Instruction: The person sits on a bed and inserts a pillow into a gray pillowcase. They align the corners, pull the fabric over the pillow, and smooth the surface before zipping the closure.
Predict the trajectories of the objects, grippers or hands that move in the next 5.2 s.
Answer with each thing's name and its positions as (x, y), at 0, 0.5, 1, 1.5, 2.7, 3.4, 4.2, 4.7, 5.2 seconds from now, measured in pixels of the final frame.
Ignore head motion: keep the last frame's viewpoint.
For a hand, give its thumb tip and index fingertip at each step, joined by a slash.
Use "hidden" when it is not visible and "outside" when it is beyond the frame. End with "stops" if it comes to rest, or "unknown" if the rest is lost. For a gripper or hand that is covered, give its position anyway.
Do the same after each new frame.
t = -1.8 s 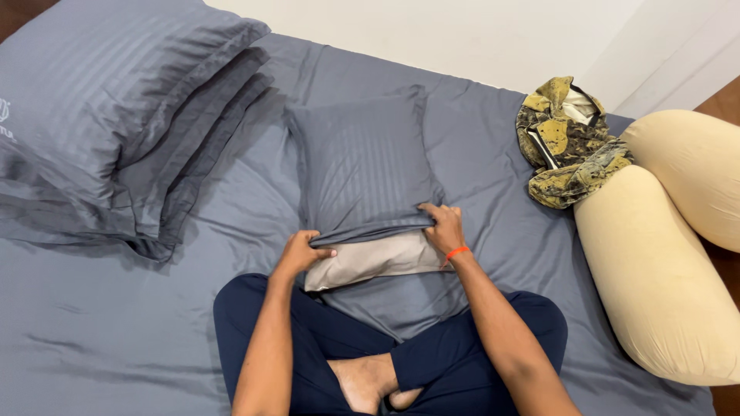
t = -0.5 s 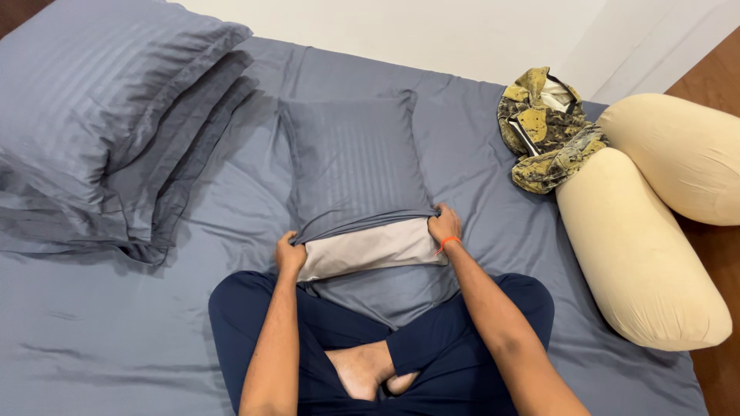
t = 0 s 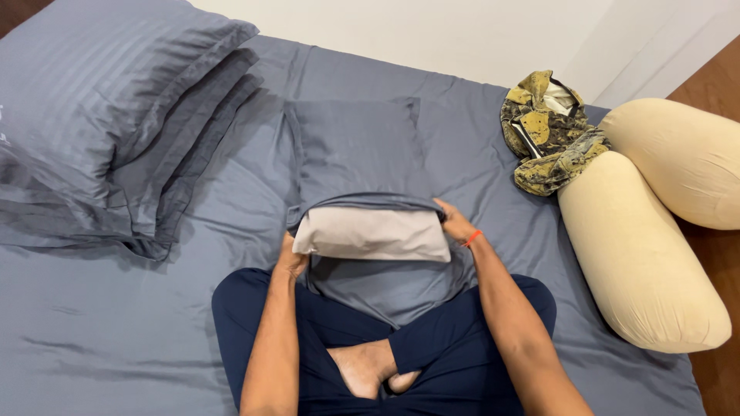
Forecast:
gray striped pillowcase: (358, 156) (352, 158) (356, 143) (357, 145) (366, 173) (364, 176) (367, 179) stops
small beige pillow: (370, 233) (360, 236) (353, 212) (357, 217) (381, 241) (381, 246) (390, 251) (391, 261) (370, 266)
left hand: (308, 227)/(310, 214) (313, 224)/(305, 218) (299, 201)/(291, 203) (308, 212)/(302, 214) (333, 229)/(338, 217) (355, 230)/(357, 224) (367, 235)/(359, 241) (366, 238)/(356, 247) (353, 236)/(343, 246)
right hand: (432, 230)/(423, 201) (410, 217)/(415, 205) (406, 189)/(411, 174) (414, 196)/(423, 192) (432, 219)/(428, 210) (414, 231)/(412, 218) (421, 230)/(408, 220) (417, 238)/(404, 230) (414, 263)/(404, 253)

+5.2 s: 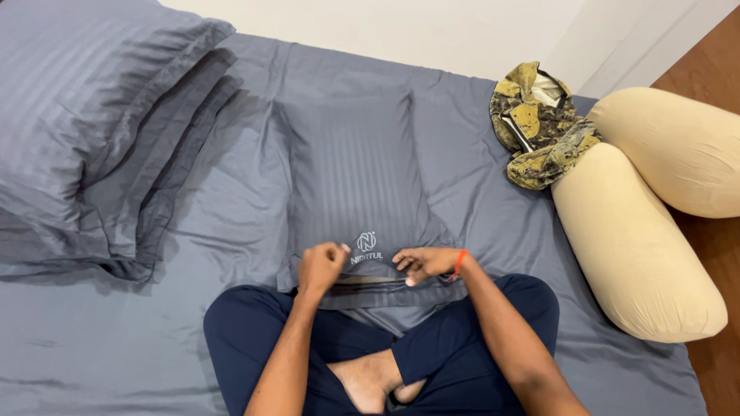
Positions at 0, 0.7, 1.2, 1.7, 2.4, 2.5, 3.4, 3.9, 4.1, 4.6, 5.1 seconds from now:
gray striped pillowcase: (356, 194) (357, 205) (354, 149) (362, 162) (366, 169) (365, 169) (357, 167) (355, 169) (358, 168) stops
small beige pillow: (364, 278) hidden hidden (375, 228) (375, 234) (375, 234) (369, 232) (373, 233) (375, 238) (384, 240) (378, 245)
left hand: (346, 250)/(336, 259) (321, 225)/(304, 212) (306, 177)/(284, 155) (298, 210)/(271, 223) (297, 250)/(282, 245) (301, 246)/(283, 233) (328, 229)/(327, 212) (334, 226)/(336, 218) (334, 228)/(338, 220) (343, 234)/(344, 234) (345, 237)/(346, 236)
right hand: (410, 273)/(399, 262) (392, 203)/(405, 209) (411, 152)/(429, 152) (420, 191)/(435, 201) (441, 244)/(454, 234) (441, 242)/(453, 218) (410, 215)/(406, 209) (421, 224)/(413, 219) (416, 231)/(410, 228) (418, 221)/(413, 215) (417, 245)/(412, 241)

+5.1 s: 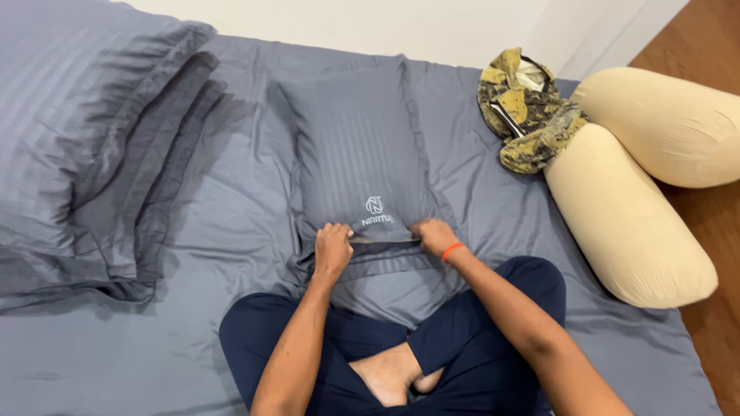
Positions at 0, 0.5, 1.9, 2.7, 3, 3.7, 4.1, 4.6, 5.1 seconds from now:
small beige pillow: (382, 240) (393, 231) (426, 228) hidden hidden hidden hidden (367, 217) hidden
left hand: (349, 235)/(350, 234) (369, 244)/(366, 236) (419, 243)/(412, 226) (418, 244)/(417, 234) (434, 257)/(429, 246) (370, 235)/(353, 244) (321, 249)/(316, 237) (328, 240)/(315, 222) (308, 242)/(288, 229)
right hand: (422, 237)/(416, 234) (429, 213)/(426, 207) (441, 215)/(444, 217) (429, 231)/(423, 219) (430, 236)/(421, 217) (438, 228)/(432, 220) (432, 225)/(432, 215) (431, 214)/(425, 203) (410, 233)/(401, 213)

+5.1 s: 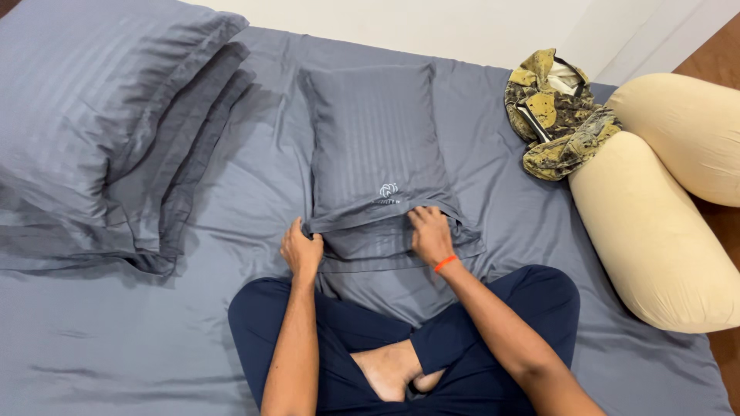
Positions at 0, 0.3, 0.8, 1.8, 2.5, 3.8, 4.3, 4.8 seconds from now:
left hand: (316, 231)/(299, 217) (310, 217)/(305, 217) (310, 217)/(304, 229) (312, 225)/(302, 233) (309, 232)/(297, 241) (442, 215)/(436, 212) (457, 225)/(457, 208) (452, 227)/(452, 201)
right hand: (417, 230)/(409, 210) (366, 239)/(356, 225) (323, 229)/(323, 223) (322, 252)/(315, 226) (368, 258)/(374, 223) (468, 233)/(464, 209) (469, 237)/(468, 208) (461, 238)/(471, 220)

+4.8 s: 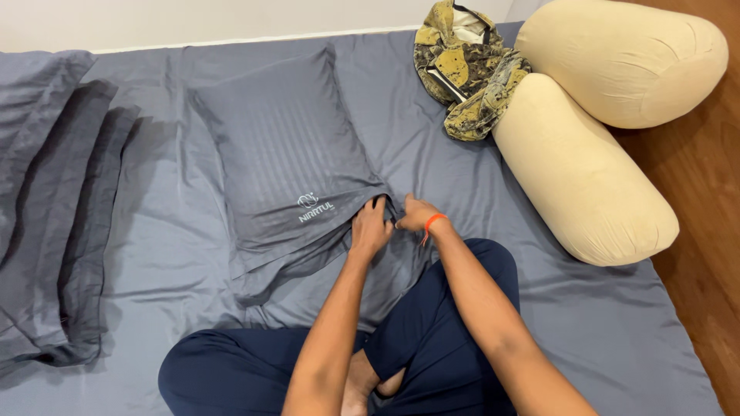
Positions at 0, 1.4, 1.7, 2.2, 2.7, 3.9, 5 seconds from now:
left hand: (386, 223)/(380, 196) (301, 260)/(304, 253) (287, 258)/(289, 260) (274, 253)/(273, 252) (288, 253)/(283, 249) (293, 250)/(277, 241) (283, 250)/(249, 251)
right hand: (401, 229)/(408, 207) (370, 233)/(369, 235) (378, 223)/(373, 217) (375, 223)/(364, 207) (362, 230)/(357, 217) (345, 249)/(344, 218) (343, 235)/(370, 210)

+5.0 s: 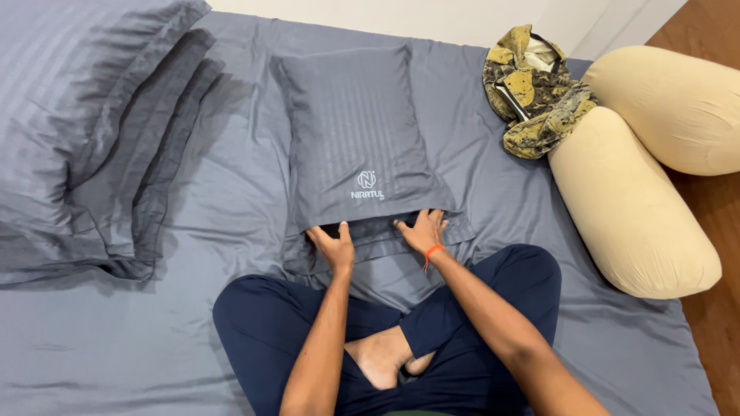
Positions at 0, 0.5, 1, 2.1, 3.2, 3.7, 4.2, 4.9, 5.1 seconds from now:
left hand: (343, 221)/(311, 215) (330, 224)/(332, 238) (336, 231)/(333, 242) (338, 109)/(327, 90) (341, 89)/(330, 70) (342, 98)/(325, 78) (358, 149)/(324, 126) (342, 232)/(294, 203) (309, 261)/(273, 248)
right hand: (397, 219)/(426, 202) (425, 204)/(425, 216) (419, 221)/(422, 234) (350, 115)/(353, 90) (345, 85)/(354, 66) (341, 92)/(359, 72) (362, 142)/(395, 117) (403, 205)/(425, 171) (450, 229)/(472, 230)

